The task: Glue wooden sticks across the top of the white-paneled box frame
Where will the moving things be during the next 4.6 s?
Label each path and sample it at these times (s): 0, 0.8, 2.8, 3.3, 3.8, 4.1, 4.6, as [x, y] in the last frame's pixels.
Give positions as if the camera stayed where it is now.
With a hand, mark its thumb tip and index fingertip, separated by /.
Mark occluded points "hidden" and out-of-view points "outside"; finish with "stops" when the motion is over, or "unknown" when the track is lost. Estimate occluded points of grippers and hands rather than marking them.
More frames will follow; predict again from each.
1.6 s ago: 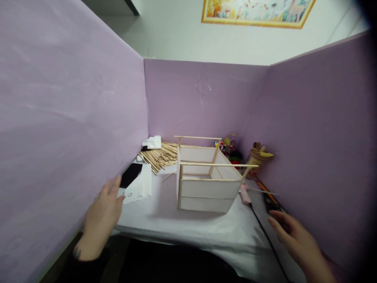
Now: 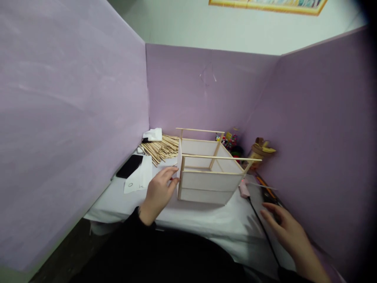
left hand: [175, 179]/[179, 172] [173, 181]/[175, 183] [139, 182]/[137, 176] [157, 188]/[158, 180] stops
right hand: [262, 211]/[261, 206] [261, 213]/[260, 208] [247, 228]/[238, 222] unknown

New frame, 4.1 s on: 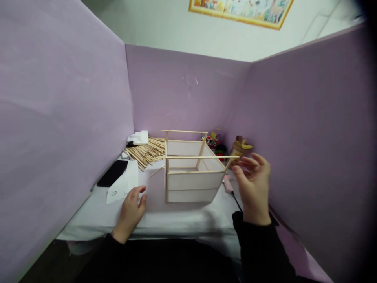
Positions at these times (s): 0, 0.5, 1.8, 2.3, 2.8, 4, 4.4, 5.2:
left hand: [144, 194]/[145, 188] [144, 193]/[145, 188] [144, 193]/[145, 188] [145, 193]/[145, 187] [145, 193]/[145, 188] [157, 201]/[159, 202] [225, 212]/[230, 209] [115, 186]/[113, 191]
right hand: [234, 166]/[249, 155] [227, 163]/[239, 153] [229, 165]/[239, 153] [242, 168]/[255, 162] [248, 173]/[265, 167] [249, 182]/[248, 170] [223, 201]/[227, 180] [245, 174]/[243, 170]

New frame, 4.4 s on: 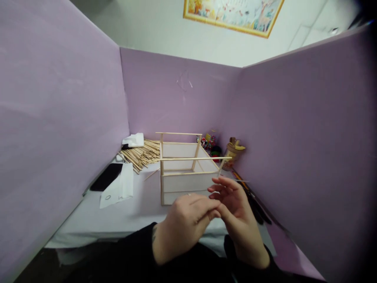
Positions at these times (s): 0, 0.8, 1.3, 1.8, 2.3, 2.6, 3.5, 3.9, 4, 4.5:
left hand: [217, 211]/[222, 208] [108, 190]/[106, 195] [116, 190]/[114, 193] [118, 192]/[117, 193] [121, 193]/[120, 194] [121, 193]/[119, 195] [160, 170]/[162, 158] [161, 172]/[162, 158] [161, 172]/[161, 159] [149, 176]/[146, 170]
right hand: [216, 201]/[219, 180] [237, 174]/[236, 171] [222, 160]/[228, 152] [222, 160]/[222, 157] [221, 160]/[221, 157] [221, 162]/[225, 154] [220, 162]/[220, 156] [220, 163]/[220, 157] [220, 163]/[220, 157] [220, 182]/[222, 176]

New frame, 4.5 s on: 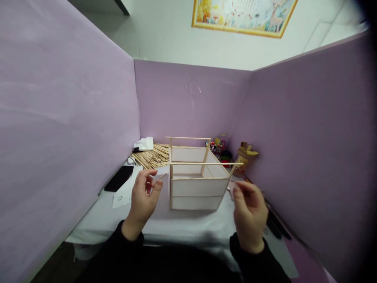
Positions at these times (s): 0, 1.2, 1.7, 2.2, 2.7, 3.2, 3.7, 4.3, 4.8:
left hand: [160, 178]/[157, 173] [141, 203]/[137, 193] [136, 207]/[129, 222] [143, 195]/[142, 185] [167, 157]/[168, 152] [170, 155]/[171, 156] [166, 183]/[165, 181] [163, 183]/[166, 182] [166, 186]/[168, 186]

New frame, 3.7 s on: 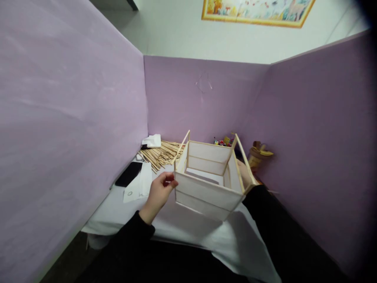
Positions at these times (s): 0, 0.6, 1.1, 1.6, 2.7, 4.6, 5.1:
pink hot glue gun: [244, 189] [244, 189] [244, 189] [244, 189] [244, 189] [241, 186] [262, 194]
left hand: [177, 181]/[175, 179] [174, 181]/[176, 180] [177, 184]/[178, 184] [179, 186]/[181, 187] [181, 182]/[176, 186] [177, 201]/[174, 208] [181, 189]/[182, 187]
right hand: [225, 162]/[225, 162] [230, 205]/[232, 200] [229, 190]/[229, 186] [229, 192]/[229, 189] [279, 207]/[277, 201] [238, 189]/[246, 195] unknown

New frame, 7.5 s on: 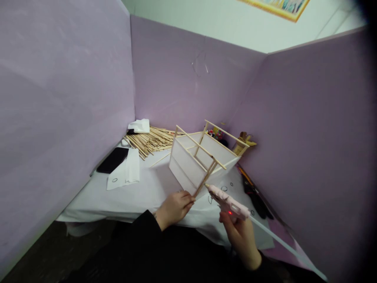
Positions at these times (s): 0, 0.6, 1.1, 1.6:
right hand: [220, 210]/[214, 201] [219, 210]/[213, 194] stops

